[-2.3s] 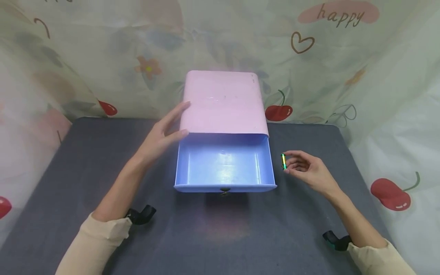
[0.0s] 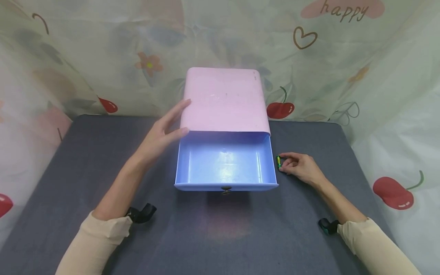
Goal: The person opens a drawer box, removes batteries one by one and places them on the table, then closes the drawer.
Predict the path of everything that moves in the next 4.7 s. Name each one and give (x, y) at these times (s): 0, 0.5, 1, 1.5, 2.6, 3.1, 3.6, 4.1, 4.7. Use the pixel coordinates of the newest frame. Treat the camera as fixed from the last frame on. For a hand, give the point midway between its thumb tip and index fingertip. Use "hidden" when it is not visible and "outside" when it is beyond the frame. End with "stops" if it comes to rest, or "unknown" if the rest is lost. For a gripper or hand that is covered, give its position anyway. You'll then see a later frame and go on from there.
right hand: (278, 162) (279, 159) (285, 156) (292, 157) (287, 173) (283, 182) (278, 192) (263, 199) (243, 200)

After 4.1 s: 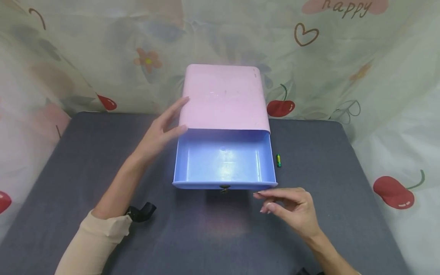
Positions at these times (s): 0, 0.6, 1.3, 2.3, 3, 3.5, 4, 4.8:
blue plastic drawer: (225, 160) (225, 160) (225, 160) (225, 158) (225, 152) (225, 149) (224, 144) (224, 137)
right hand: (262, 198) (242, 198) (232, 197) (219, 190) (220, 177) (220, 168) (219, 159) (219, 150)

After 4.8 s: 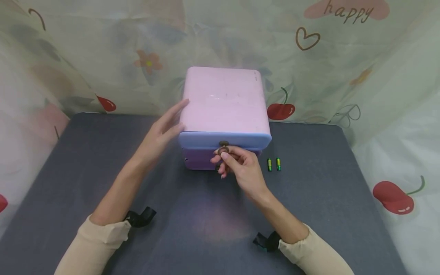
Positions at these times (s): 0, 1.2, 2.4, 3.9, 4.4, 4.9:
purple plastic drawer: (214, 154) (214, 154) (214, 154) (222, 153) (223, 156) (223, 158)
right hand: (219, 153) (221, 152) (231, 158) (216, 160) (217, 165) (217, 170)

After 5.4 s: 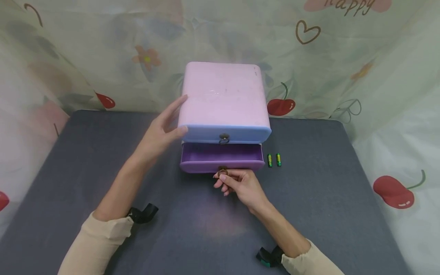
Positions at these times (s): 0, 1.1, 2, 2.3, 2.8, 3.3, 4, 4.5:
purple plastic drawer: (222, 159) (224, 166) (224, 171) stops
right hand: (217, 174) (218, 190) (219, 200) (219, 202) (219, 205) (218, 209) (216, 221) (217, 214)

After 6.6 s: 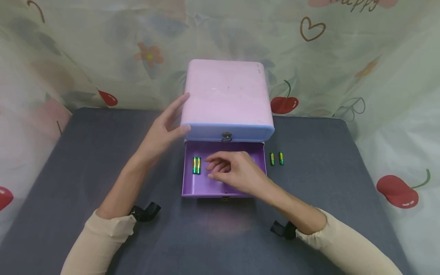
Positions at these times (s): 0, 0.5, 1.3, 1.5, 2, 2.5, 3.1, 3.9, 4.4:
green and yellow battery: (199, 165) (199, 165) (199, 165) (199, 165) (199, 166) (199, 166) (202, 167) (210, 172) (222, 173)
right hand: (208, 169) (206, 164) (202, 164) (201, 165) (199, 165) (200, 166) (203, 168) (211, 173) (222, 174)

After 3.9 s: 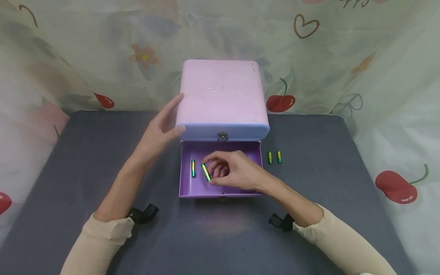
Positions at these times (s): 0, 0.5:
green and yellow battery: (206, 172) (218, 173)
right hand: (208, 173) (219, 174)

